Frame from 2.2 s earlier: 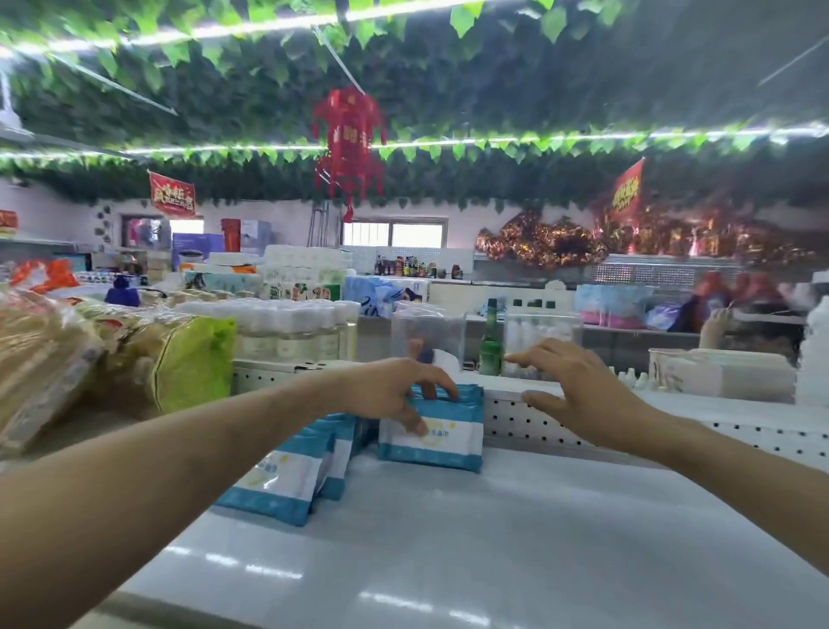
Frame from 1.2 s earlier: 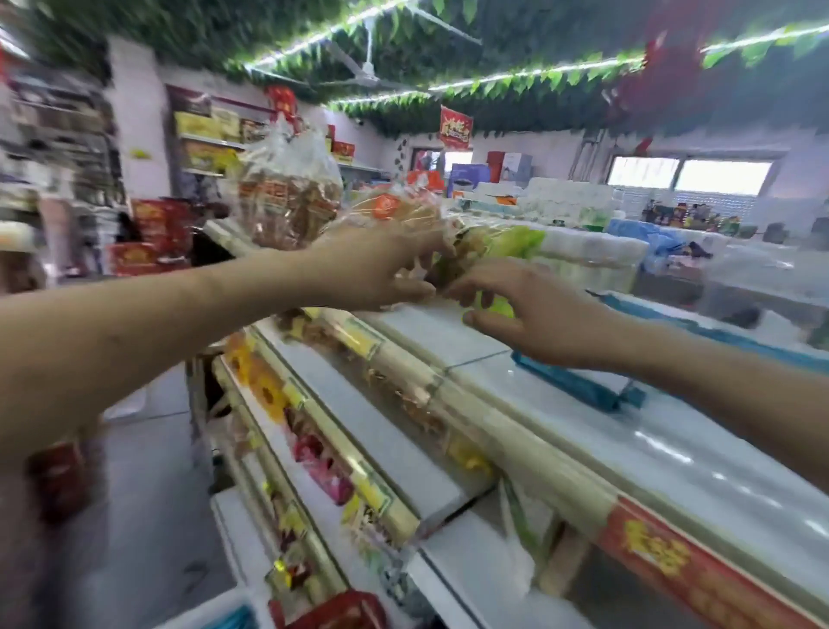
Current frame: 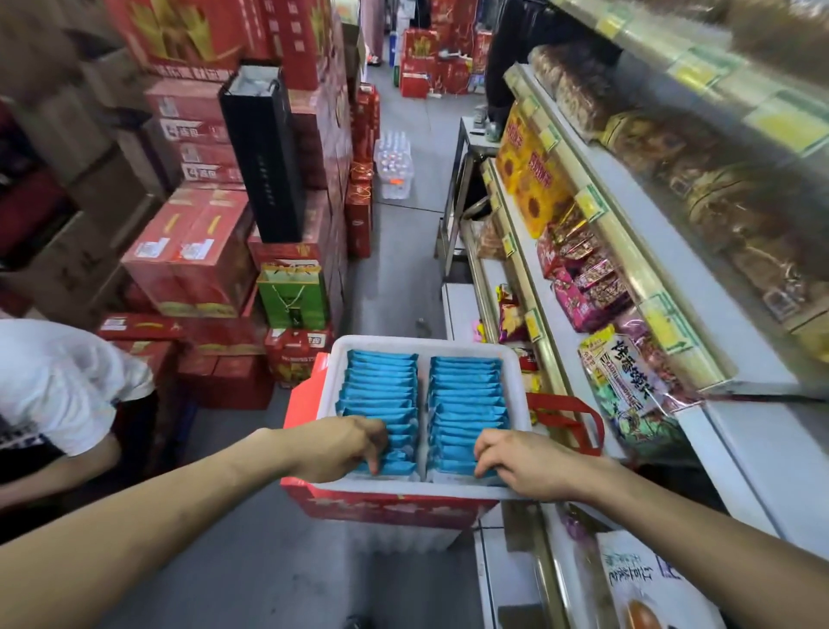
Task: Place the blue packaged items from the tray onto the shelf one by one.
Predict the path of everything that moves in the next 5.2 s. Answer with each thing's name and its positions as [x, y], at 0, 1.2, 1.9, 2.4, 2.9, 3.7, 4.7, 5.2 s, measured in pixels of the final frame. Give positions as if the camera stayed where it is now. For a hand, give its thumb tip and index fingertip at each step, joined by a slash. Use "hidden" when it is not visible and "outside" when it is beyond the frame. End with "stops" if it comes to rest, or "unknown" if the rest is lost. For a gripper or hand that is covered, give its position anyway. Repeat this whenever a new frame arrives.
blue and white wipes packet: [378, 471] [402, 372] outside hidden hidden hidden hidden hidden
blue and white wipes packet: [464, 472] [503, 360] hidden hidden hidden hidden hidden hidden
left hand: [357, 456]/[374, 472] [382, 357]/[406, 365] outside unknown
right hand: [503, 464]/[478, 476] [515, 368]/[507, 360] outside unknown

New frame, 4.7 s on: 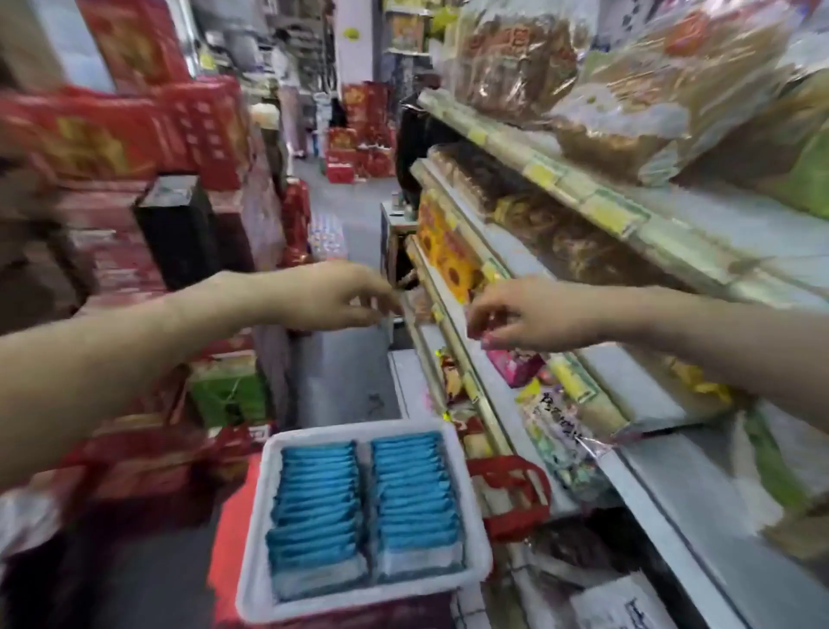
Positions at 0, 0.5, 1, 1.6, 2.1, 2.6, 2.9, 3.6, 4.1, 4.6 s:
blue and white wipes packet: [320, 576] [315, 580] [316, 581] [321, 586] [347, 396] [552, 135] outside outside outside outside
blue and white wipes packet: [420, 559] [409, 562] [408, 559] [406, 566] [435, 393] [721, 126] outside outside hidden hidden
left hand: [362, 333]/[385, 329] [287, 568]/[315, 567] [285, 577]/[310, 582] [301, 592]/[333, 594] [321, 400]/[369, 391] [525, 141]/[598, 130] outside outside outside outside
right hand: [475, 354]/[467, 349] [430, 547]/[412, 547] [429, 553]/[411, 577] [421, 546]/[408, 572] [458, 414]/[426, 395] [783, 157]/[705, 117] outside outside outside unknown

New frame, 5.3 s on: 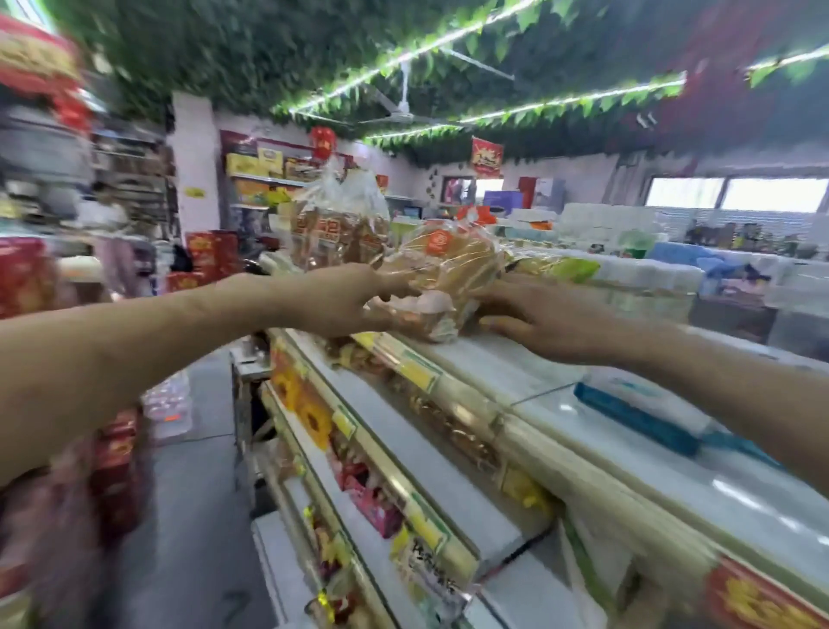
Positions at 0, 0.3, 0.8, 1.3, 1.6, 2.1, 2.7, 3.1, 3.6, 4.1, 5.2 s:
blue and white wipes packet: outside outside outside outside outside outside [285, 405] [550, 373] [685, 363] [741, 426] [812, 470]
blue and white wipes packet: outside outside outside outside outside outside [405, 391] [750, 393] outside outside hidden
left hand: [400, 321]/[420, 292] [170, 451]/[200, 407] outside outside outside outside [289, 408]/[320, 388] [545, 371]/[594, 360] [671, 360]/[736, 350] [731, 427]/[813, 423] [508, 319]/[533, 284]
right hand: [477, 317]/[464, 295] [267, 457]/[269, 445] outside outside outside outside [445, 397]/[397, 376] [780, 420]/[710, 381] outside/[805, 435] outside [607, 340]/[588, 315]

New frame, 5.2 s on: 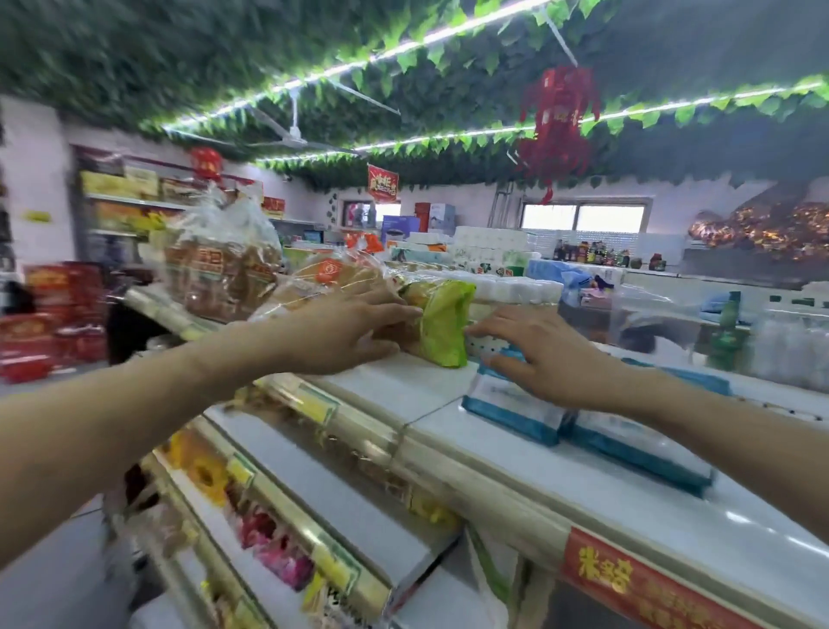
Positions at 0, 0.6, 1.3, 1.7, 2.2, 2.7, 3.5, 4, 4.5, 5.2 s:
blue and white wipes packet: outside outside outside outside [357, 433] [628, 375] [741, 361] outside [802, 433] hidden
blue and white wipes packet: outside outside outside outside [483, 420] outside outside [827, 443] hidden hidden
left hand: [399, 343]/[420, 309] outside outside outside [350, 424]/[388, 419] [597, 359]/[647, 366] [709, 352]/[762, 356] [807, 387]/outside [774, 416]/[822, 429] [313, 367]/[343, 347]
right hand: [485, 355]/[469, 333] outside outside outside [509, 431]/[467, 410] outside outside/[810, 413] outside outside [398, 423]/[374, 408]

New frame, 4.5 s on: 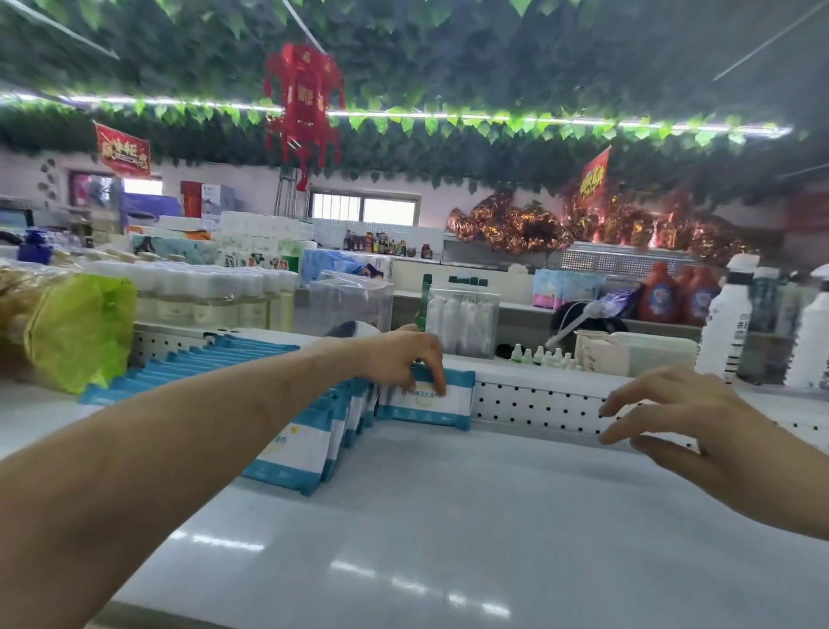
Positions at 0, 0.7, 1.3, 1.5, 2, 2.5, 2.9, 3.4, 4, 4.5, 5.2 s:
blue and white wipes packet: hidden hidden hidden hidden hidden hidden hidden outside [36, 352] [315, 319] [424, 403]
blue and white wipes packet: hidden hidden hidden hidden hidden hidden hidden outside [428, 400] [427, 400] hidden
left hand: [412, 386]/[441, 390] outside unknown
right hand: [628, 438]/[599, 443] outside unknown

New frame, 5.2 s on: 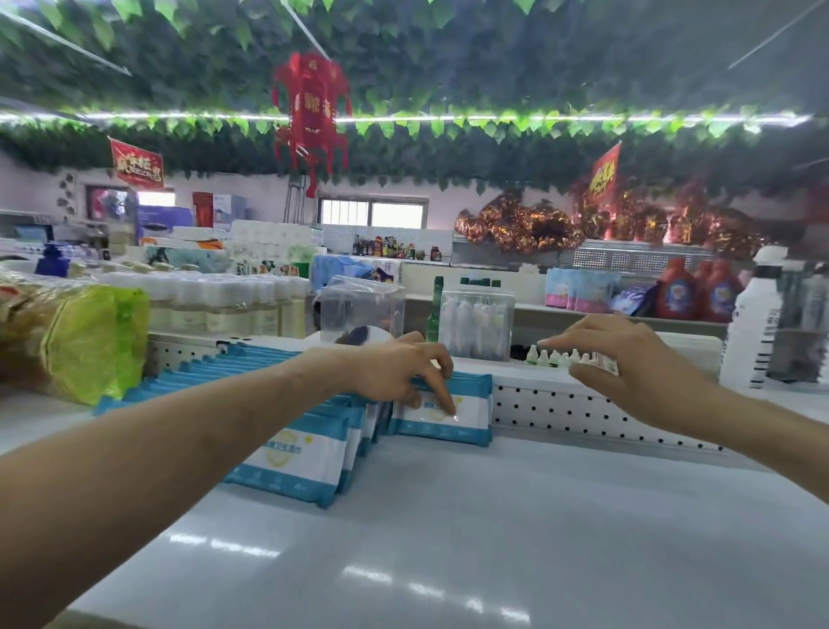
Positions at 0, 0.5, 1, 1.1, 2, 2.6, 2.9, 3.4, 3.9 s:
blue and white wipes packet: [442, 409] [373, 463] [373, 463] [373, 463] [373, 463] [373, 463] [373, 463] [373, 463] hidden
blue and white wipes packet: hidden hidden hidden hidden hidden hidden hidden outside [214, 350]
blue and white wipes packet: hidden hidden hidden hidden hidden hidden hidden [334, 378] [442, 417]
left hand: [422, 400]/[452, 406] [107, 380]/[149, 352] unknown
right hand: [568, 371]/[539, 345] [254, 378]/[224, 347] outside outside unknown

